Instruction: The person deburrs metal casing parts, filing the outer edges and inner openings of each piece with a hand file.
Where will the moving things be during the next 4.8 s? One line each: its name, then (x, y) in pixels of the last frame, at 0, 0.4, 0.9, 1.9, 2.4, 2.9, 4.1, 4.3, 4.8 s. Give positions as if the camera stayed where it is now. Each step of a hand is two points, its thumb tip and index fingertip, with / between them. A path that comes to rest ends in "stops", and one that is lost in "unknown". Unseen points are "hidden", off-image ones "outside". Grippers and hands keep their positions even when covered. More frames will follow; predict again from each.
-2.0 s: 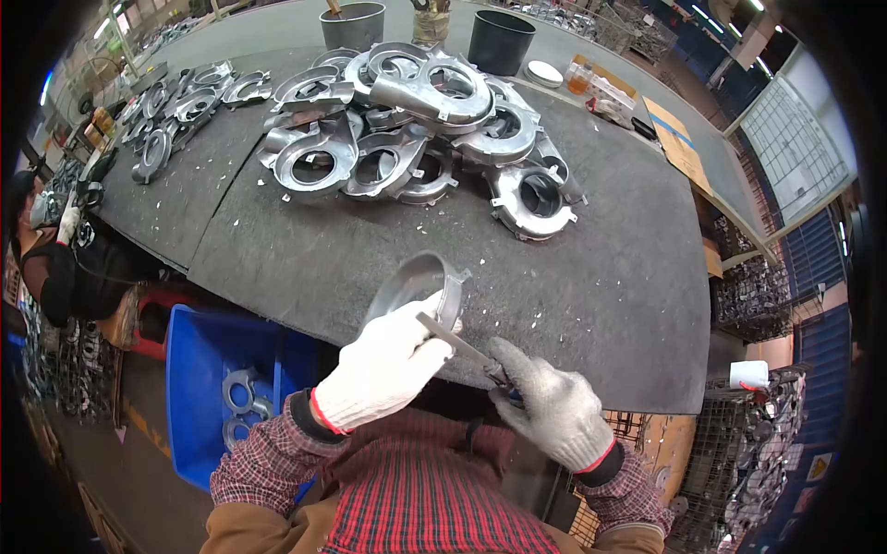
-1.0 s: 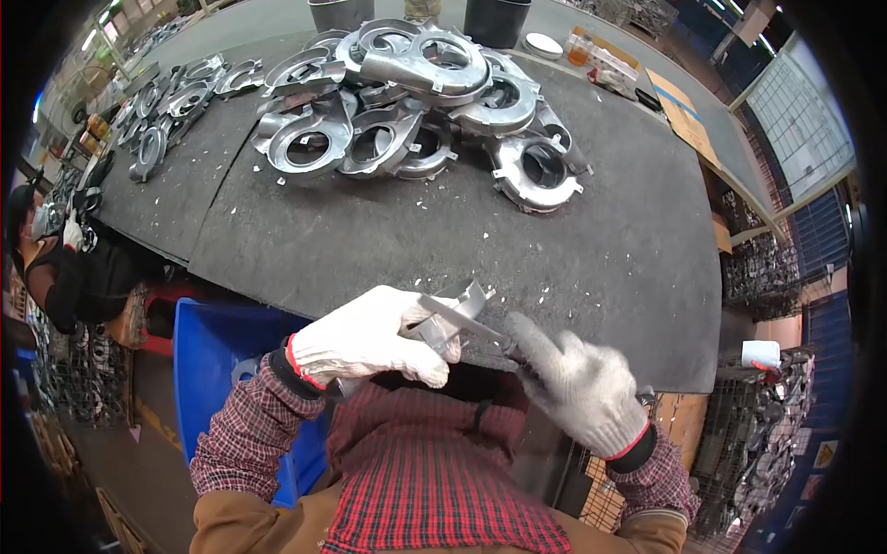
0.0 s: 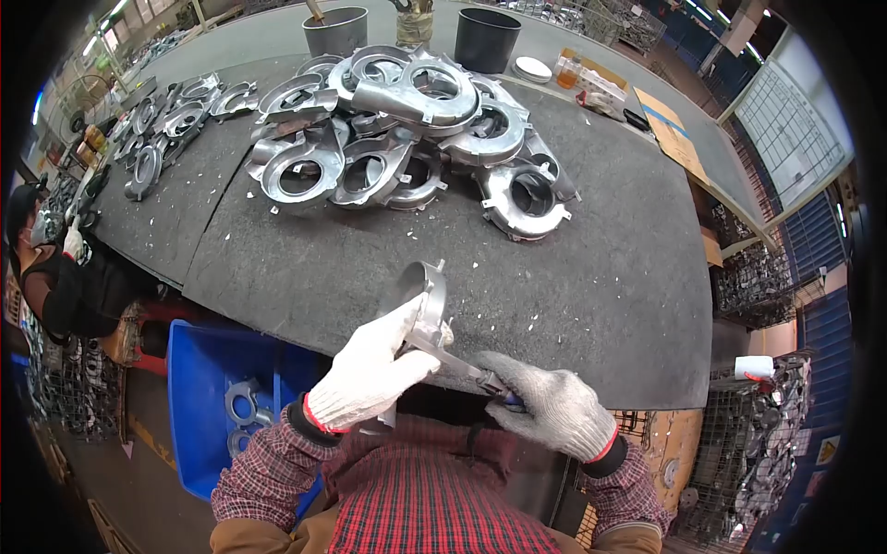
blue-handled file tool: (481, 377) (483, 366) (488, 344) (485, 362) (468, 378) (461, 413) (564, 342) (566, 343) (587, 360)
silver metal casing: (416, 319) (427, 336) (429, 334) (422, 345) (417, 353) (403, 350) hidden hidden (243, 418)
silver metal casing: (524, 199) (524, 199) (524, 199) (524, 199) (524, 199) (524, 199) (524, 199) (524, 199) (509, 154)
left hand: (436, 362)/(444, 314) (445, 334)/(451, 301) (448, 348)/(465, 309) (419, 396)/(456, 329) (417, 417)/(454, 344) (403, 435)/(441, 339) (321, 393)/(305, 338) (482, 335)/(479, 279) (504, 178)/(497, 126)
right hand: (491, 413)/(484, 351) (477, 414)/(491, 346) (490, 385)/(500, 326) (505, 396)/(491, 341) (491, 411)/(476, 353) (473, 442)/(456, 384) (543, 371)/(560, 332) (550, 367)/(563, 335) (575, 357)/(581, 337)

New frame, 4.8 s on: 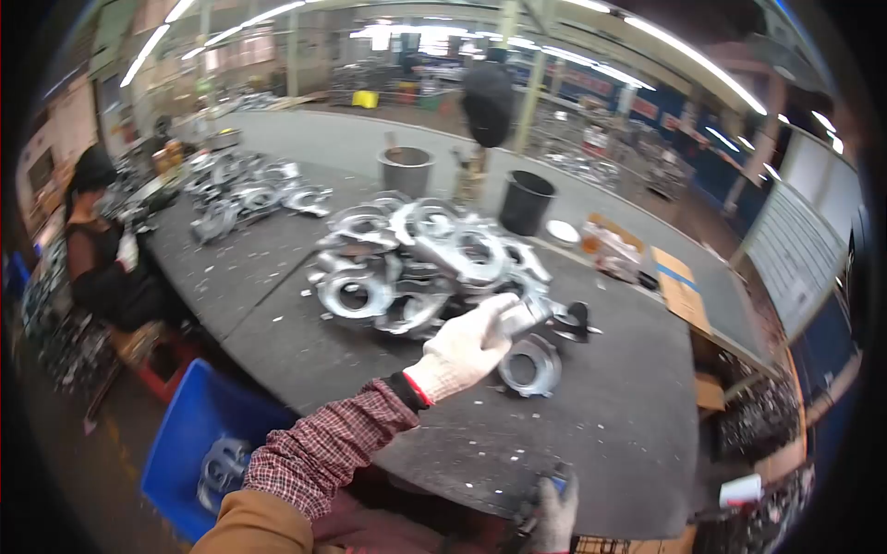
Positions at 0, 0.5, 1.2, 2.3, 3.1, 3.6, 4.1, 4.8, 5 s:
blue-handled file tool: (557, 485) hidden hidden (473, 509) (471, 512) (463, 512) (470, 509) (448, 470) (437, 460)
silver metal casing: (518, 319) (423, 427) (434, 437) (426, 441) (425, 438) (414, 421) stops
left hand: (509, 338)/(511, 299) (389, 401)/(393, 382) unknown
right hand: (546, 480)/(556, 467) (530, 459)/(563, 432) unknown

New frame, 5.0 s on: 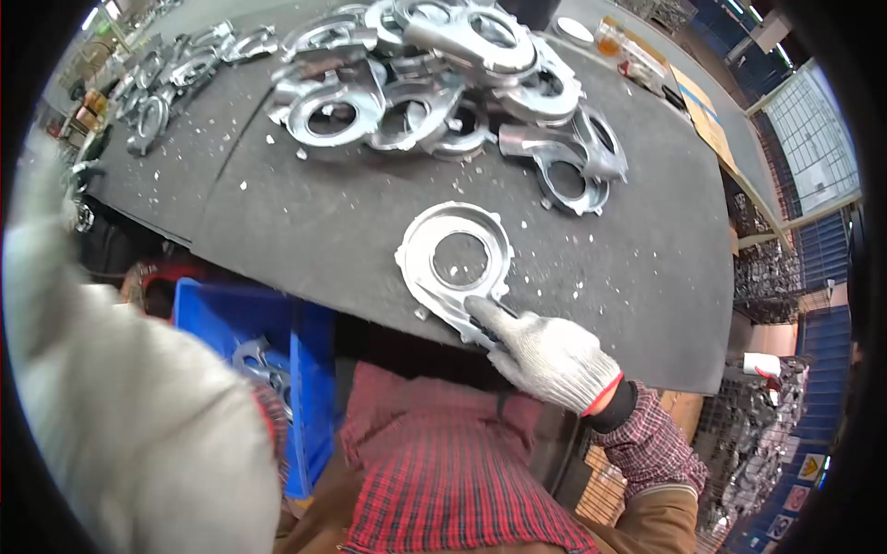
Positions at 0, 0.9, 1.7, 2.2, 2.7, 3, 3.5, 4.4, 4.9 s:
blue-handled file tool: (496, 319) (485, 273) (542, 279) (575, 318) (542, 314) (504, 342) (554, 336) (520, 309) (581, 383)
silver metal casing: (455, 266) (462, 255) (486, 268) (494, 272) (535, 223) (533, 241) (529, 235) (517, 214) (489, 248)
left hand: (155, 265)/(118, 199) (408, 288)/(416, 262) (480, 328)/(495, 313) (496, 337)/(506, 322) (486, 232)/(483, 228) (480, 233)/(475, 240) (460, 233)/(448, 233) (511, 223)/(495, 206) (522, 223)/(527, 226)
right hand: (501, 352)/(478, 297) (506, 313)/(488, 257) (561, 313)/(552, 258) (591, 353)/(578, 298) (548, 356)/(550, 291) (508, 370)/(502, 305) (576, 328)/(540, 304) (527, 343)/(526, 273) (571, 418)/(550, 353)

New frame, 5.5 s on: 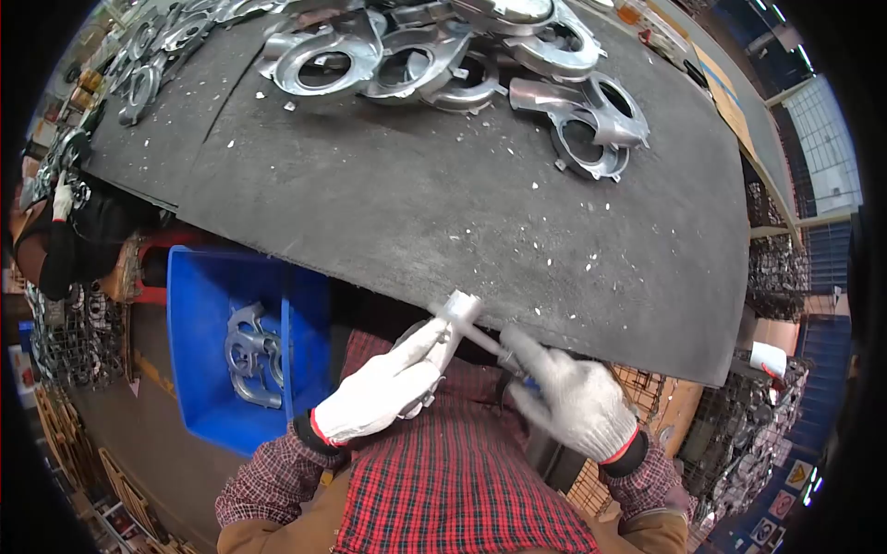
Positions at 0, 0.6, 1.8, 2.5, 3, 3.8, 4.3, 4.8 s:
blue-handled file tool: (507, 360) (536, 338) (510, 399) (536, 381) (545, 374) (544, 348) (544, 345) (551, 342)
silver metal casing: (435, 349) (442, 341) (439, 343) (502, 312) (448, 232) (488, 221) (492, 212) (499, 227)
left hand: (438, 359)/(441, 318) (448, 360)/(439, 313) (469, 425)/(452, 320) (474, 421)/(484, 352) (468, 380)/(500, 257) (508, 323)/(509, 255) (510, 303)/(501, 244) (512, 316)/(510, 241)
right hand: (513, 392)/(508, 329) (538, 373)/(537, 311) (522, 429)/(513, 360) (571, 400)/(553, 339) (556, 417)/(539, 340) (540, 386)/(549, 300) (536, 386)/(556, 307) (548, 377)/(561, 307)

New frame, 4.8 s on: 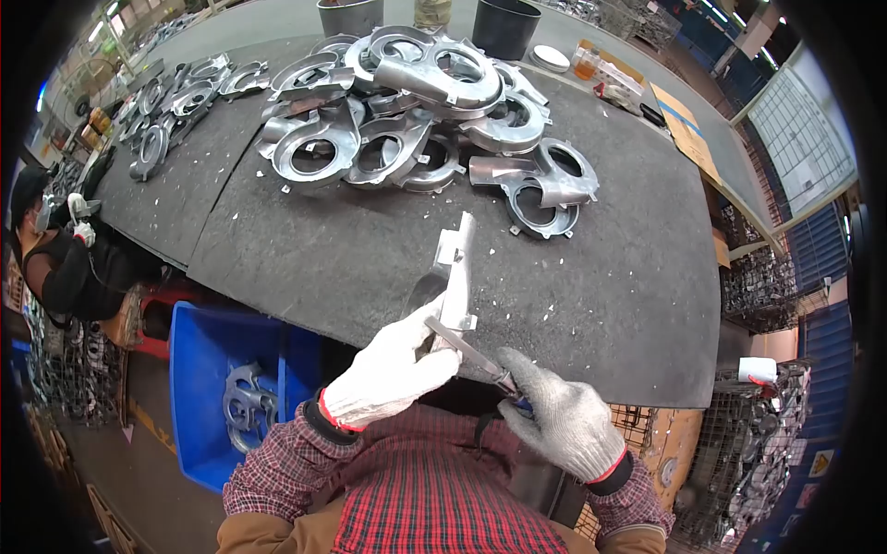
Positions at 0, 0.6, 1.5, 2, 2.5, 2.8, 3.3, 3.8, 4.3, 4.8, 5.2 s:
blue-handled file tool: (502, 378) (499, 369) (507, 355) (511, 350) (491, 385) (480, 358) (501, 355) (494, 377) (536, 350) (519, 374) (526, 363)
silver metal casing: (449, 288) (445, 283) (450, 293) (451, 300) (404, 284) (428, 301) (439, 302) (435, 310) (481, 311) (484, 307) (481, 326)
left hand: (461, 356)/(461, 299) (452, 349)/(462, 302) (429, 344)/(450, 328) (436, 354)/(453, 329) (418, 359)/(429, 308) (432, 357)/(438, 320) (439, 352)/(448, 333) (432, 370)/(444, 342) (461, 387)/(482, 335) (456, 383)/(482, 333) (456, 395)/(480, 340)
right hand: (503, 409)/(507, 349) (502, 398)/(499, 339) (511, 397)/(511, 327) (525, 392)/(518, 330) (494, 431)/(483, 365) (497, 392)/(490, 337) (521, 384)/(513, 326) (496, 426)/(482, 357) (545, 396)/(547, 322) (544, 408)/(542, 344) (556, 396)/(541, 340)

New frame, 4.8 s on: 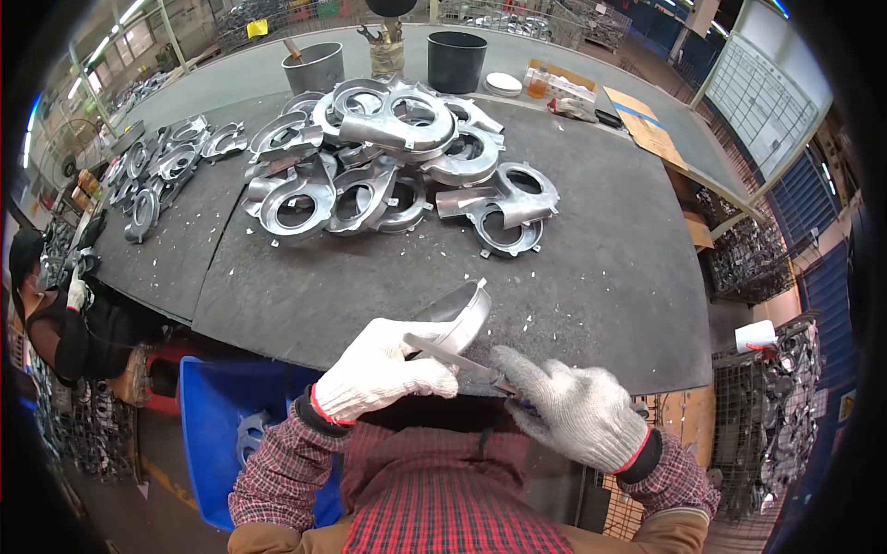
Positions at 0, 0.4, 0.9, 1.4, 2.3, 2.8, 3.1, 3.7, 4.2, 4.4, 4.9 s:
blue-handled file tool: (496, 377) (500, 366) (497, 389) (482, 359) (493, 354) (497, 366) (489, 376) (489, 358) (479, 368) (484, 396) (472, 382)
silver metal casing: (455, 321) (452, 337) (419, 306) (404, 303) (439, 305) (439, 316) (389, 307) (427, 336) (430, 357) (431, 340) (388, 320)
left hand: (439, 389)/(457, 345) (438, 398)/(455, 351) (438, 401)/(439, 326) (422, 345)/(420, 290) (437, 351)/(452, 332) (441, 365)/(453, 347) (431, 367)/(430, 324) (444, 379)/(447, 345) (419, 400)/(444, 361) (423, 407)/(442, 360) (416, 371)/(414, 319)
right hand: (526, 404)/(511, 347) (534, 392)/(509, 343) (513, 427)/(484, 366) (479, 401)/(475, 331) (504, 383)/(496, 324) (517, 395)/(500, 336) (495, 410)/(480, 352) (506, 386)/(493, 332) (514, 397)/(482, 347) (504, 429)/(477, 367) (485, 413)/(467, 355)

